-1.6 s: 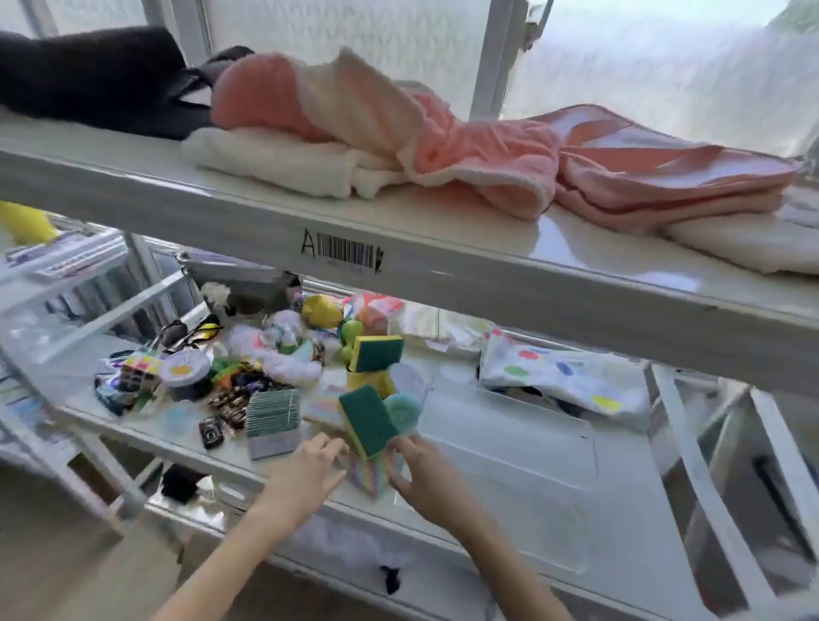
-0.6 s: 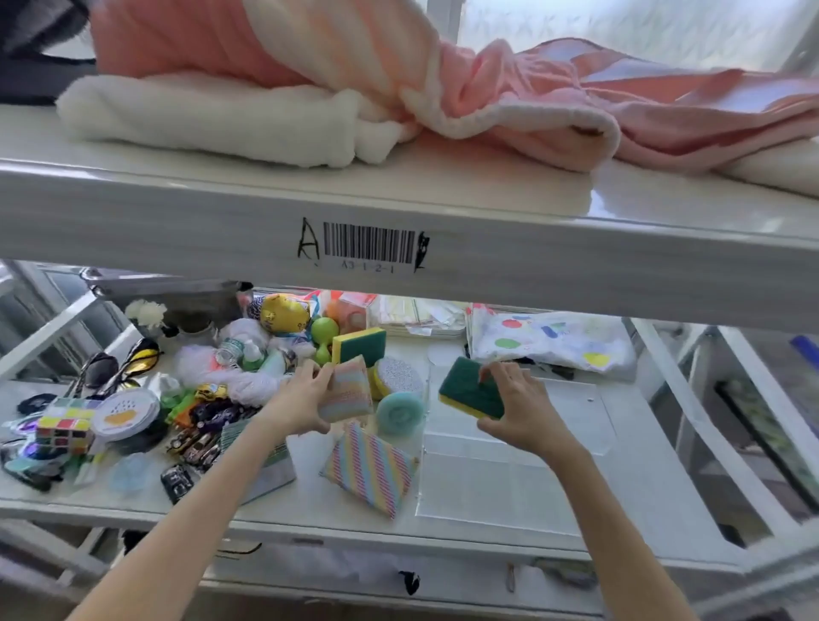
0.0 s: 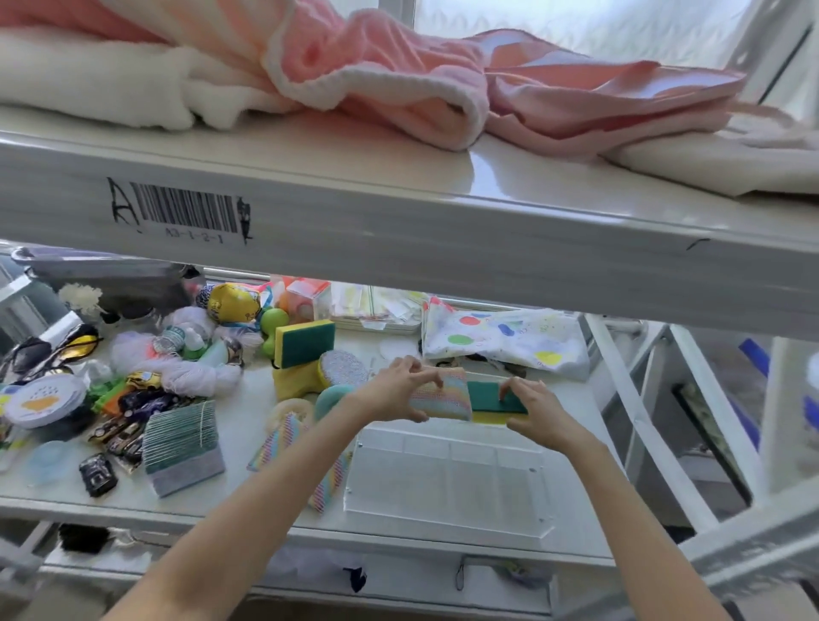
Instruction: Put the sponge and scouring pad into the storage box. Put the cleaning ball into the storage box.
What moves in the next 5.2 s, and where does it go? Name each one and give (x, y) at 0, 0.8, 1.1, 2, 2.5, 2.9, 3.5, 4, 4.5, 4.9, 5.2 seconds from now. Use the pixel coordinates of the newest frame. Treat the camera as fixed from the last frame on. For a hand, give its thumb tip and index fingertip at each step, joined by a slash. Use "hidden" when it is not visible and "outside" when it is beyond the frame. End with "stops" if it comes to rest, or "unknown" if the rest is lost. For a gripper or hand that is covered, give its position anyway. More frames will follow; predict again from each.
green and yellow rectangular sponge: (495, 401) (491, 417) stops
green and yellow rectangular sponge: (305, 343) (305, 343) (305, 343) (333, 302) (501, 400) (491, 397) (508, 400) stops
rainbow striped scouring pad: (442, 394) (395, 400) (395, 400) (395, 400) hidden hidden hidden hidden hidden hidden hidden
rainbow striped scouring pad: (301, 461) (301, 461) (313, 465) (315, 382) (440, 388) (426, 395) (414, 393) stops
cream cleaning ball: (290, 414) (290, 414) (290, 414) (290, 414) (290, 414) (290, 414) (297, 425) (299, 414) (391, 470) (376, 472) (376, 472)
teal cleaning ball: (333, 401) (333, 401) (333, 401) (333, 401) (333, 401) (333, 401) (327, 419) (342, 400) (427, 476) stops
left hand: (428, 417)/(441, 382) (288, 478)/(315, 413) (280, 487)/(310, 419) (309, 417)/(311, 345) (438, 412)/(436, 372) (411, 404)/(420, 389) (300, 444)/(306, 397) (315, 441)/(311, 393) (387, 482)/(403, 432) (350, 426)/(352, 418) (298, 399)/(296, 372)
right hand: (509, 423)/(500, 401) (334, 432)/(329, 416) (317, 403)/(317, 393) (334, 307)/(335, 293) (492, 381)/(486, 373) (492, 376)/(478, 365) (342, 418)/(327, 384) (349, 396)/(356, 376) (431, 460)/(438, 453) (398, 412)/(402, 408) (330, 376)/(333, 359)

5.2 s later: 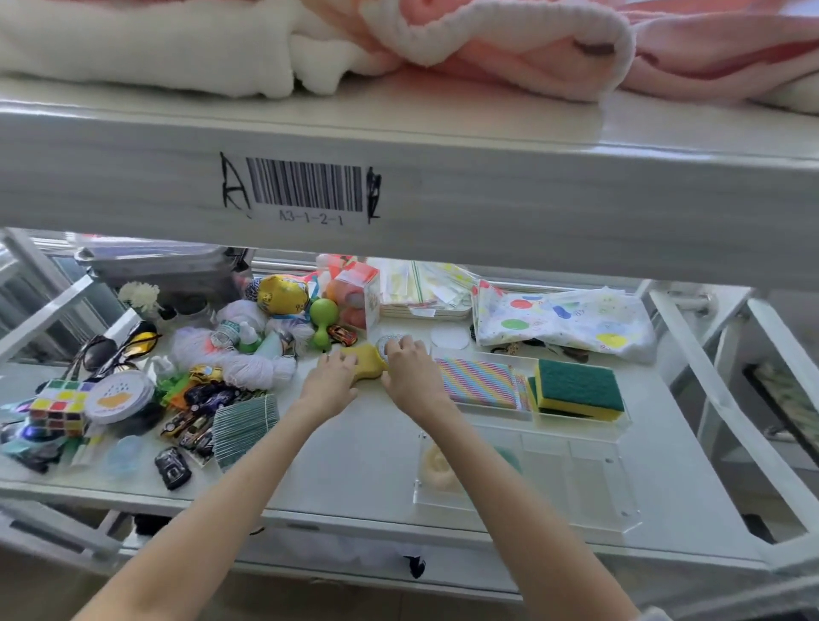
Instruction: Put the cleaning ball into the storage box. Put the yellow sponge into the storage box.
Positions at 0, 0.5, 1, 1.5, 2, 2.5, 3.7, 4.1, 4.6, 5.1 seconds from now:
wavy yellow sponge: (362, 361) (355, 363) (445, 370) (577, 455) (575, 473) (557, 474) stops
round yellow sponge with silver face: (394, 348) (397, 354) (500, 351) (645, 471) (629, 481) stops
left hand: (355, 390)/(351, 363) (351, 385)/(345, 354) (443, 410)/(446, 336) (563, 479)/(574, 425) (565, 492)/(566, 440) (467, 375)/(466, 361) (466, 383)/(475, 366) (457, 384)/(470, 369) (519, 384)/(525, 371) (545, 413)/(536, 375)
right hand: (390, 367)/(392, 350) (398, 371)/(387, 341) (498, 363)/(510, 337) (645, 471)/(655, 443) (623, 470)/(619, 452) (556, 387)/(556, 374) (491, 393)/(494, 369) (487, 396)/(487, 376) (595, 386)/(578, 364) (608, 406)/(585, 372)

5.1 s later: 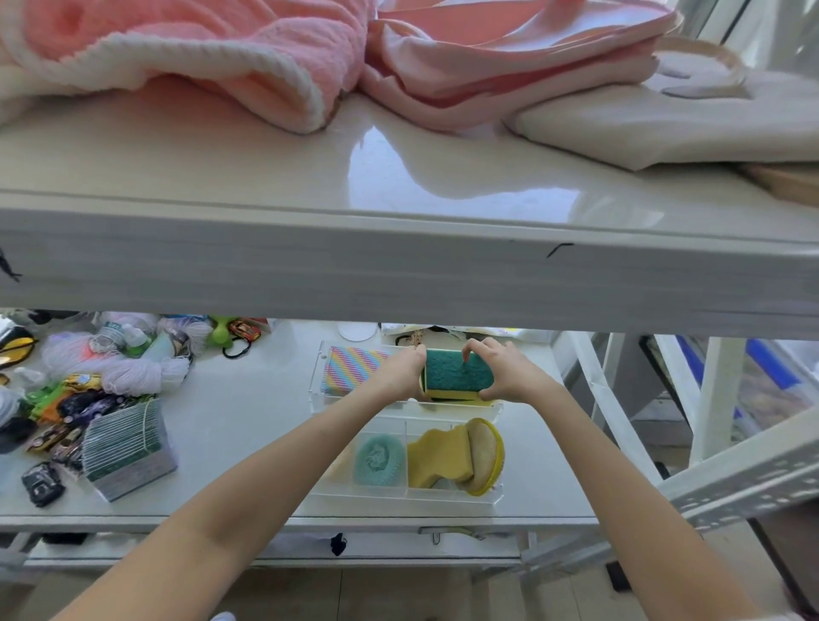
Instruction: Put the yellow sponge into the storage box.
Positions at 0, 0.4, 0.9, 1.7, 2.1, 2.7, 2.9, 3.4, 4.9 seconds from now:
round yellow sponge with silver face: (484, 456) (484, 456) (484, 456) (484, 456) (484, 456) (484, 456) (484, 456) (472, 468) (487, 458)
left hand: (430, 401)/(425, 363) (422, 399)/(426, 358) (420, 392)/(430, 345) (418, 395)/(425, 356) (419, 394)/(426, 347) (417, 390)/(426, 359) (401, 394)/(409, 370) (347, 467)/(349, 433) (395, 471)/(404, 439)
right hand: (484, 391)/(465, 360) (470, 390)/(454, 357) (466, 393)/(461, 359) (474, 393)/(453, 362) (474, 393)/(453, 361) (476, 385)/(455, 356) (465, 394)/(464, 367) (453, 470)/(444, 445) (501, 467)/(483, 444)

